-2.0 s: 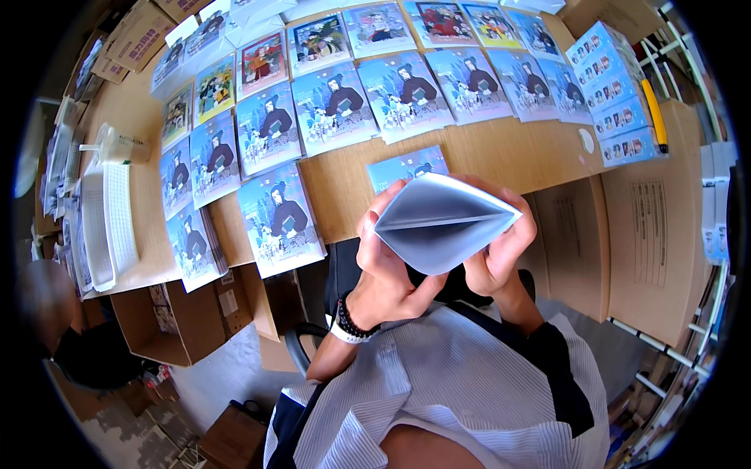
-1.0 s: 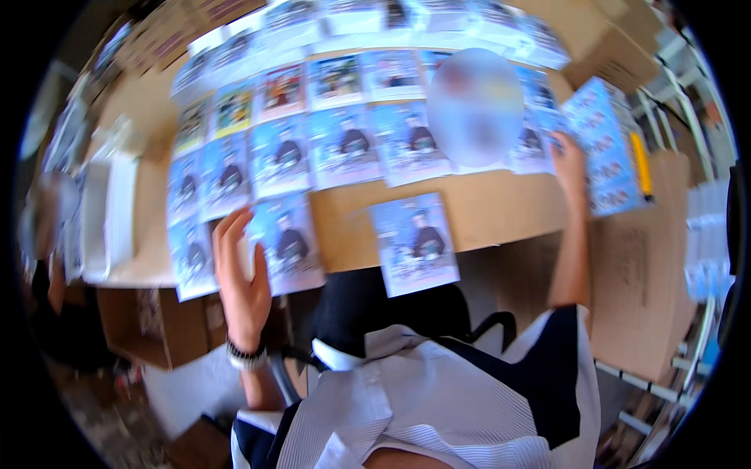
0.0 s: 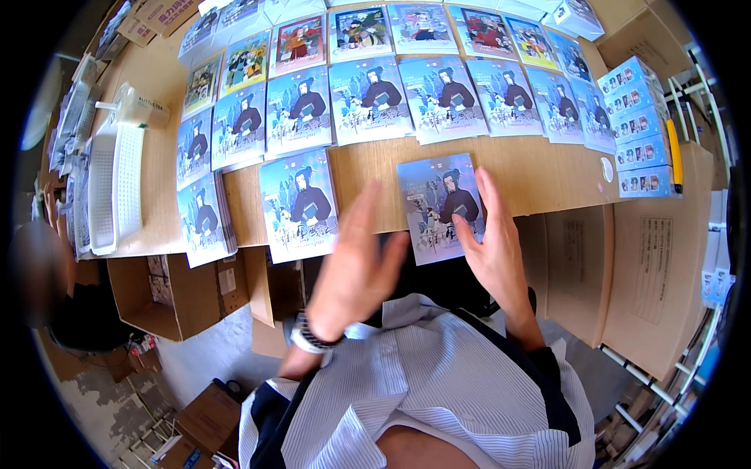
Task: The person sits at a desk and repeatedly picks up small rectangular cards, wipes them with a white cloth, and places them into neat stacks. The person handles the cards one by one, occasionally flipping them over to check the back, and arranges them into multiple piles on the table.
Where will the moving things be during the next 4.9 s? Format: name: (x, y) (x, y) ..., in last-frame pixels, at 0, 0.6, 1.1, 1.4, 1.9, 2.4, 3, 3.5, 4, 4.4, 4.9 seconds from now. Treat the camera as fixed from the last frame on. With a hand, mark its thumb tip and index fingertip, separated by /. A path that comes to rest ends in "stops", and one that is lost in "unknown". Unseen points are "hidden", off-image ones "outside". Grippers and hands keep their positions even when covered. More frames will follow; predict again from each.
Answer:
blue illustrated card sleeve: (442, 208) (460, 206) (454, 217) (467, 210) (271, 150) (200, 141) (192, 145) stops
blue illustrated card sleeve: hidden (447, 165) (447, 165) (447, 165) (447, 165) (447, 165) (438, 208) (473, 221) (470, 237) (461, 217) (449, 227)
left hand: (384, 232)/(372, 182) (443, 283)/(371, 200) (424, 268)/(376, 214) (422, 240)/(411, 220) (244, 191)/(233, 176) (179, 151)/(181, 149) (427, 240)/(399, 183) (445, 288)/(384, 201) (443, 281)/(376, 225) (425, 230)/(418, 219) (439, 242)/(424, 204)
right hand: (457, 218)/(484, 172) (453, 248)/(522, 195) (464, 244)/(527, 207) (491, 220)/(536, 172) (472, 209)/(464, 187) (479, 213)/(472, 196) (464, 210)/(483, 176) (459, 253)/(520, 204) (454, 256)/(517, 215) (475, 229)/(505, 194) (470, 232)/(471, 191)

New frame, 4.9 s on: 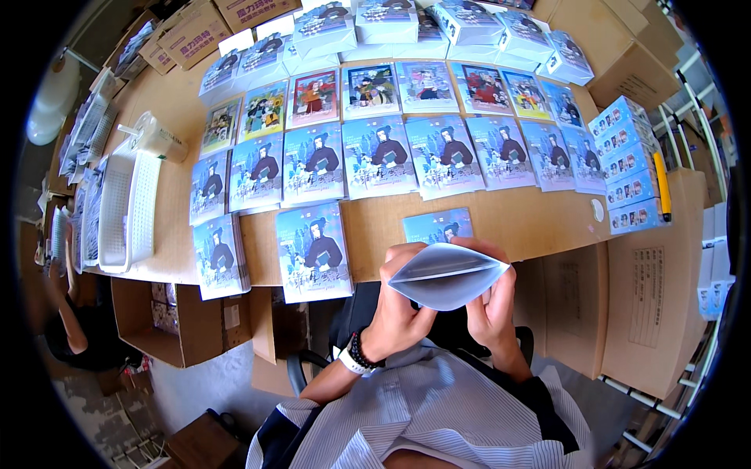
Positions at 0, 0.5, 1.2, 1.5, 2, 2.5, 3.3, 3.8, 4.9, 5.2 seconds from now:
blue illustrated card sleeve: (448, 276) (453, 279) (461, 289) (463, 288) (552, 157) stops
blue illustrated card sleeve: (438, 230) (438, 230) (438, 230) (438, 230) (438, 230) (449, 250) (454, 278) (513, 156) (504, 154) (504, 154)
left hand: (440, 287)/(427, 254) (439, 288)/(431, 255) (445, 285)/(448, 261) (448, 280)/(445, 255) (436, 275)/(428, 231) (439, 280)/(415, 228) (440, 314)/(389, 249) (465, 373)/(483, 366) outside outside
right hand: (467, 279)/(468, 242) (468, 281)/(465, 247) (478, 284)/(479, 244) (478, 283)/(483, 247) (572, 163)/(582, 143) (461, 259)/(473, 226) (443, 305)/(454, 254) (522, 156)/(538, 129) (368, 251)/(356, 240) (375, 250)/(361, 239)

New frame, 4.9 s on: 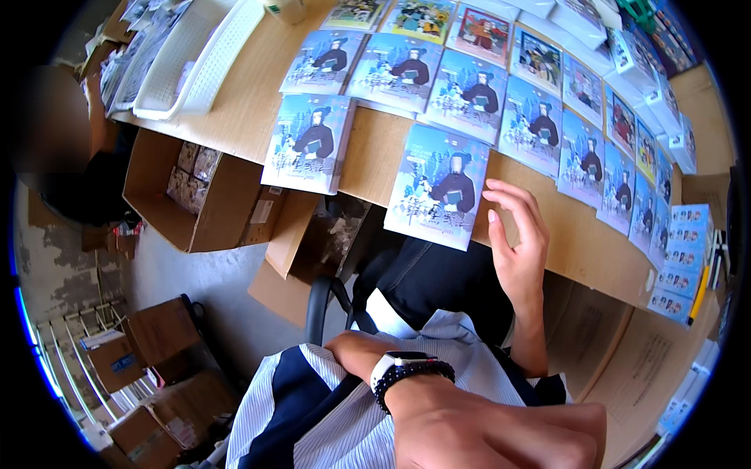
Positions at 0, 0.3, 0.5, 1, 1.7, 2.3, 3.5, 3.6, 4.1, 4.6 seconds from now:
blue illustrated card sleeve: (438, 186) (438, 186) (438, 186) (445, 187) (467, 239) (467, 210) hidden hidden hidden hidden
blue illustrated card sleeve: hidden hidden hidden hidden (454, 161) (454, 161) (482, 195) (488, 196) (501, 232) (503, 228)
right hand: (495, 213)/(492, 196) (501, 214)/(497, 197) (503, 210)/(500, 190) (456, 227)/(490, 175) (445, 260)/(516, 213) (490, 236)/(513, 206) (466, 231)/(525, 187) (463, 242)/(526, 198) (469, 251)/(530, 220) (481, 252)/(533, 216)

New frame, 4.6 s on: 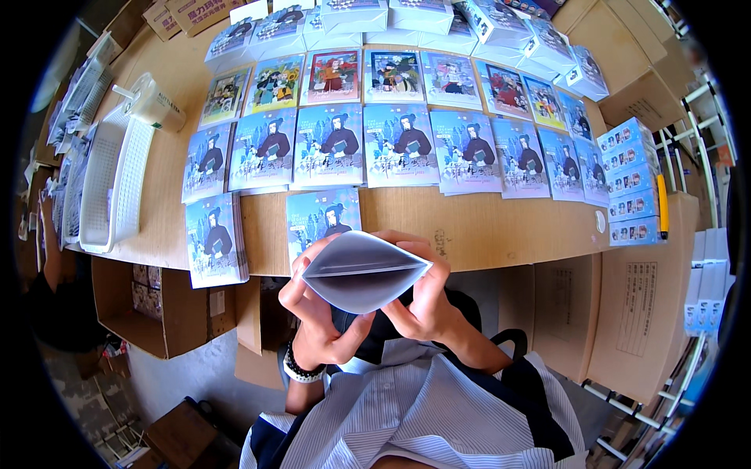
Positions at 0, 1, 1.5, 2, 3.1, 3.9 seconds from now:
blue illustrated card sleeve: (365, 271) (523, 160) stops
blue illustrated card sleeve: (323, 217) (323, 217) (330, 236) (358, 248) (352, 282) (370, 260)
left hand: (366, 312)/(307, 260) (335, 258)/(294, 217) (343, 266)/(292, 218) (371, 305)/(293, 245) (363, 311)/(295, 270) (366, 300)/(301, 242)
right hand: (372, 290)/(393, 247) (536, 160)/(545, 139) (359, 271)/(371, 221) (369, 280)/(404, 222) (372, 300)/(393, 252) (397, 268)/(414, 229)

